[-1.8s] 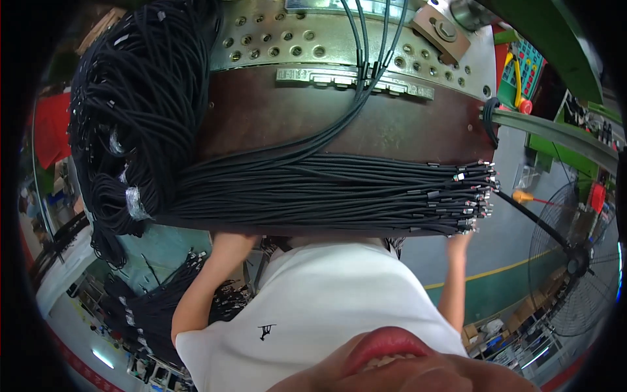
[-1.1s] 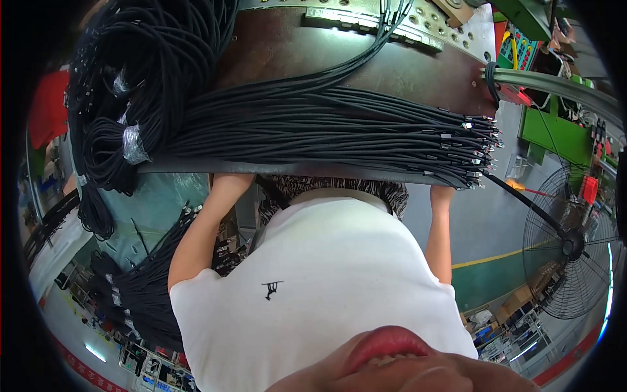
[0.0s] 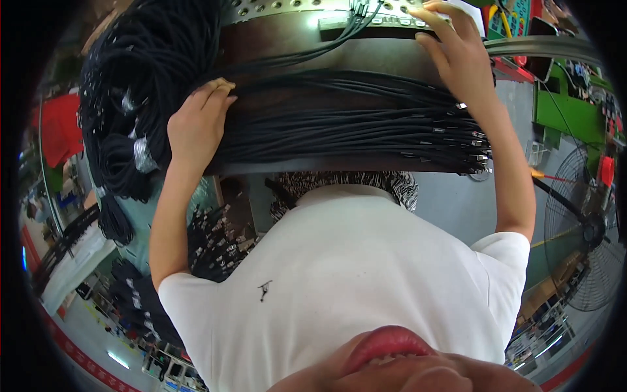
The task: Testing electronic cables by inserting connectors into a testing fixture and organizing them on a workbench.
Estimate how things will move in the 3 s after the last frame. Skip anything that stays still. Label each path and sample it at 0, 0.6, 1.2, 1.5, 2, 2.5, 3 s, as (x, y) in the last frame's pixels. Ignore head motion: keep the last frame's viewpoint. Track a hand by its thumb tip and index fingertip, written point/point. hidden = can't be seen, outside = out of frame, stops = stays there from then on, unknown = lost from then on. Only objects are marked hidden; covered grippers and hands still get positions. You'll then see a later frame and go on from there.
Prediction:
slotted metal fixture bar: (377, 24) (377, 24) (377, 24) (377, 24) (379, 23) (377, 69) (372, 70)
small bunch of black cables: hidden (398, 100) (453, 145) (380, 131) (355, 117) (340, 128) (360, 135)
left hand: (229, 98)/(229, 81) (403, 104)/(375, 100) (458, 153)/(453, 164) (388, 133)/(398, 127) (351, 111)/(375, 122) (348, 125)/(368, 130) (365, 130)/(382, 143)
right hand: (433, 47)/(432, 22) (421, 154)/(425, 137) (500, 115)/(453, 94) (403, 62)/(373, 61) (396, 33)/(399, 14) (392, 62)/(391, 54) (391, 69)/(386, 61)

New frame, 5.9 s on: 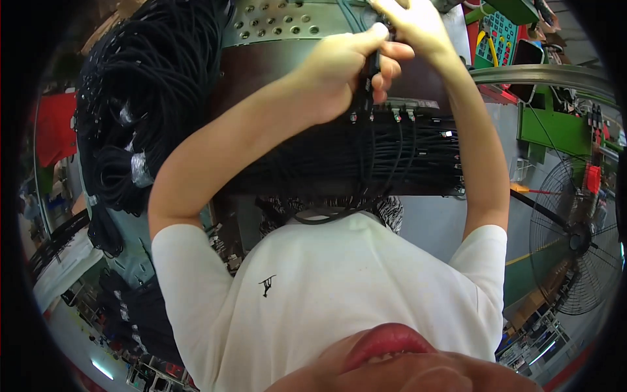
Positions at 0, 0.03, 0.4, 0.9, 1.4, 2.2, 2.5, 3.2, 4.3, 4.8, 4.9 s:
slotted metal fixture bar: hidden hidden (361, 39) (370, 48) (370, 48) (370, 48) (370, 48) (370, 48) (379, 50) (375, 44) (375, 44)
small bunch of black cables: (372, 64) (376, 68) (160, 66) hidden hidden hidden hidden hidden hidden hidden hidden
small bunch of black cables: (370, 171) (370, 171) (370, 171) (375, 98) (366, 65) (365, 74) (344, 94) stops
black plastic molding runner: hidden hidden (358, 52) (365, 59) (365, 59) (365, 59) (365, 59) (365, 59) (374, 69) (502, 109) hidden
left hand: (385, 28)/(406, 55) (383, 36)/(398, 62) (73, 67)/(103, 49) (375, 62)/(396, 92) outside outside (302, 25)/outside (255, 176)/(248, 162) (355, 140)/(348, 93) (300, 117)/(301, 107) (308, 127)/(306, 122)
right hand: outside (378, 3)/outside (378, 51)/(378, 31) (381, 6)/outside outside outside (432, 42)/(440, 13) (421, 188)/(426, 176) (419, 86)/(448, 49) (505, 122)/(510, 118) (514, 150)/(517, 149)

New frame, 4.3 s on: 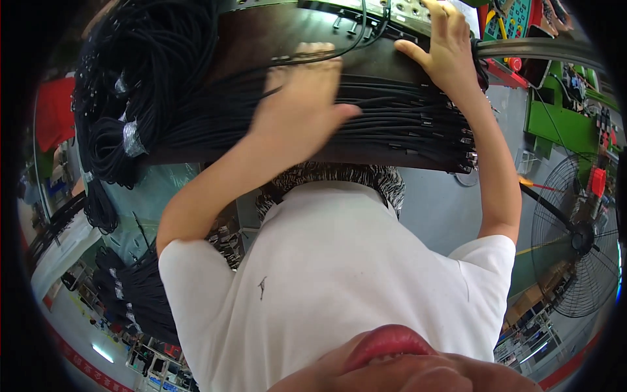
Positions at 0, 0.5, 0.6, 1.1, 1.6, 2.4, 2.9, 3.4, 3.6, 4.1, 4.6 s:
slotted metal fixture bar: (367, 12) (365, 9) (365, 9) (365, 9) (356, 5) (377, 82) (376, 78) (372, 79) (370, 80) (375, 78) (376, 80)
small bunch of black cables: hidden (292, 84) (295, 83) (440, 93) (400, 145) (358, 148) (352, 146) (341, 133) (366, 127) (365, 130) (384, 133)
black plastic molding runner: (361, 27) (507, 75) hidden hidden hidden hidden hidden hidden hidden hidden hidden
left hand: (347, 108)/(337, 59) (287, 86)/(288, 75) (293, 94)/(292, 89) (445, 102)/(424, 105) (412, 144)/(419, 155) (363, 143)/(372, 154) (357, 145)/(366, 164) (335, 98)/(361, 122) (370, 104)/(381, 132) (371, 119)/(388, 147) (392, 103)/(407, 140)
right hand: (413, 47)/(444, 10) (510, 92)/(516, 89) (520, 124)/(523, 123) (446, 133)/(452, 119) (401, 36)/(405, 14) (409, 76)/(410, 66) (369, 84)/(368, 74) (389, 85)/(385, 77) (389, 95)/(386, 85) (388, 86)/(386, 76) (422, 89)/(421, 83)

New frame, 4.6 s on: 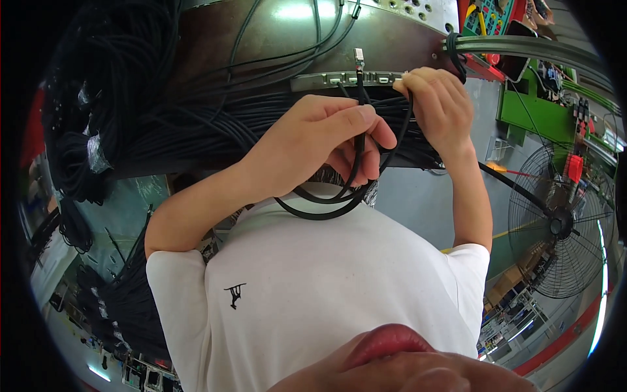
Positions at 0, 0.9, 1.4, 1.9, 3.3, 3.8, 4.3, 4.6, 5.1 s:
slotted metal fixture bar: (353, 79) (352, 80) (365, 82) (357, 83) (353, 83) outside hidden hidden hidden
small bunch of black cables: (304, 59) (304, 59) (304, 59) (320, 61) (100, 63) hidden hidden hidden hidden
small bunch of black cables: (361, 137) (365, 136) (381, 136) (377, 143) (378, 148) (362, 83) (334, 29) (327, 32) (329, 37)
left hand: (372, 107)/(385, 145) (380, 98)/(384, 138) (375, 126)/(358, 148) outside unknown
right hand: (400, 89)/(400, 83) (377, 85)/(391, 76) (403, 91)/(404, 79) (406, 93)/(408, 87) (376, 17)/outside outside outside outside outside

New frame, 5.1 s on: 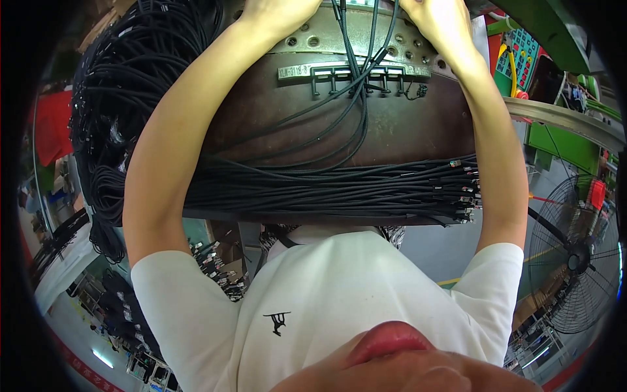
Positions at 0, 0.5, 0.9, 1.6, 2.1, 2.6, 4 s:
small bunch of black cables: (361, 86) (362, 87) (365, 87) (360, 87) (365, 86) (365, 86) (234, 69)
left hand: outside outside outside outside (253, 223)/(248, 210) (244, 197)/(240, 185) (258, 21)/(260, 5)
right hand: outside outside outside outside (454, 211)/(463, 196) (425, 199)/(429, 188) (411, 70)/(415, 63)

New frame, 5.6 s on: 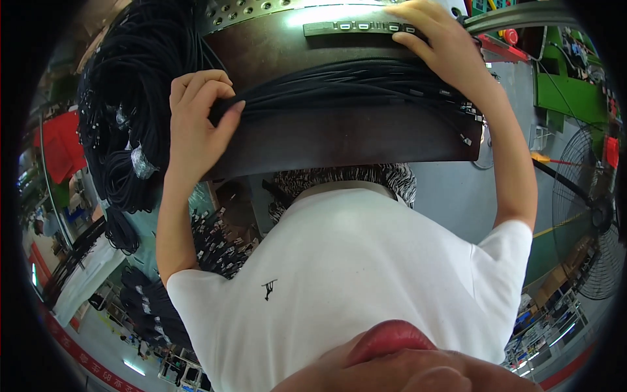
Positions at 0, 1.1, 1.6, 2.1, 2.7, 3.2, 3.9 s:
slotted metal fixture bar: (364, 28) (364, 43) (353, 64) (353, 64) (357, 63) (344, 61) (350, 63)
small bunch of black cables: (230, 104) (425, 138) (342, 110) (338, 109) (323, 124) (331, 121) (329, 102)
left hand: (237, 102)/(233, 93) (440, 142)/(439, 161) (359, 114)/(372, 106) (340, 109)/(361, 114) (319, 114)/(348, 127) (334, 118)/(360, 122) (316, 95)/(349, 105)
right hand: (404, 31)/(399, 14) (395, 44)/(381, 32) (374, 67)/(354, 80) (374, 56)/(359, 43) (348, 81)/(339, 73) (362, 60)/(358, 52) (367, 65)/(360, 54)

